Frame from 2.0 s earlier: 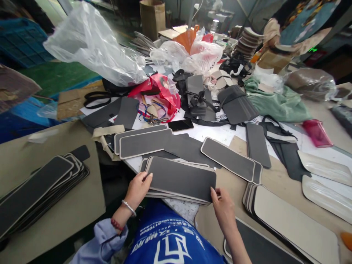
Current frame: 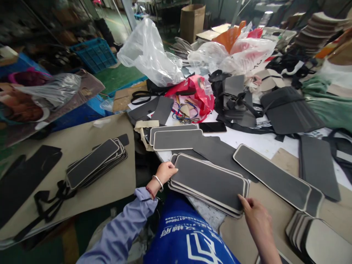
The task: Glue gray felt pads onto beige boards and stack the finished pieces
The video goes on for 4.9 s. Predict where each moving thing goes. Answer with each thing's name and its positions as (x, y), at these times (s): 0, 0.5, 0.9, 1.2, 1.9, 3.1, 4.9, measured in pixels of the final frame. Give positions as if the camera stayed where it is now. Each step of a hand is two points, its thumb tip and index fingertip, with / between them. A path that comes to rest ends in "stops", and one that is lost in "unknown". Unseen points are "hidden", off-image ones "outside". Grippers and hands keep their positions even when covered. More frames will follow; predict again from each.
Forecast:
left hand: (178, 170)/(174, 172) (178, 170)/(172, 171) (177, 170)/(172, 171) (178, 171)/(173, 171) (179, 173)/(173, 171) (176, 170)/(172, 170) (205, 177)/(205, 165)
right hand: (240, 194)/(242, 205) (239, 195)/(243, 206) (240, 196)/(243, 206) (241, 195)/(242, 205) (241, 197)/(242, 204) (242, 198)/(243, 205) (249, 191)/(257, 186)

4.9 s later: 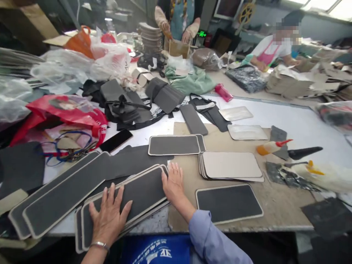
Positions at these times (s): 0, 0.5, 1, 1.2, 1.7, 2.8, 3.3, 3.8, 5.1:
glue-coated beige board: (247, 132) (247, 132) (248, 133) (254, 132) (248, 160) (219, 158) stops
gray felt pad: (193, 119) (193, 119) (193, 119) (193, 119) (193, 119) (193, 119) (193, 120) (203, 110) (233, 165)
right hand: (163, 175)/(168, 164) (237, 146)/(235, 146) (236, 138)/(233, 138) (251, 135)/(250, 136) (259, 177)/(260, 182) (209, 136)/(207, 135) (200, 132)/(203, 129) (217, 121)/(215, 121) (255, 164)/(256, 168)

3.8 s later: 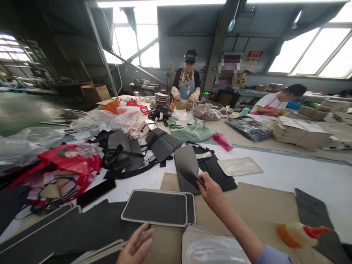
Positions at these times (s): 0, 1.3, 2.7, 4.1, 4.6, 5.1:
glue-coated beige board: (213, 248) (213, 248) (213, 248) outside stops
gray felt pad: (187, 166) outside outside outside stops
right hand: (200, 183)/(198, 183) outside outside outside outside outside

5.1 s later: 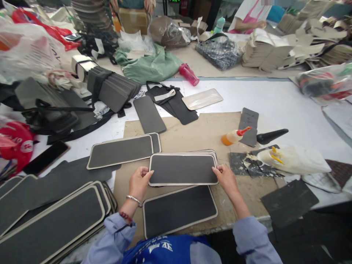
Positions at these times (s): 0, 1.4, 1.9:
left hand: (153, 170)/(149, 171) (179, 185)/(179, 166) (180, 181)/(178, 162)

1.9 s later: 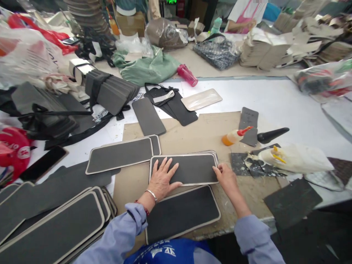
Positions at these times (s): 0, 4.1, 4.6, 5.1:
gray felt pad: (185, 169) (46, 251) stops
glue-coated beige board: (202, 99) hidden (233, 105) (244, 229)
left hand: (182, 183)/(179, 164) (64, 221)/(73, 222) (101, 214)/(106, 219) (129, 224)/(132, 233)

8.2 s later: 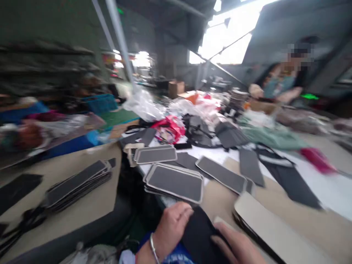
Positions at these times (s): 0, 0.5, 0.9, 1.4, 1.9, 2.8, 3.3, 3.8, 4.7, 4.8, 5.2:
gray felt pad: (202, 236) outside outside outside outside outside outside outside outside (230, 262) (231, 261)
left hand: (191, 210)/(194, 218) (212, 238)/(207, 244) (219, 231)/(216, 238) (215, 228)/(211, 232) (216, 227)/(210, 229) (216, 228)/(209, 228) (213, 225)/(208, 227) outside outside/(239, 239) unknown
right hand: (214, 236)/(215, 229) outside outside outside outside outside outside outside outside outside outside

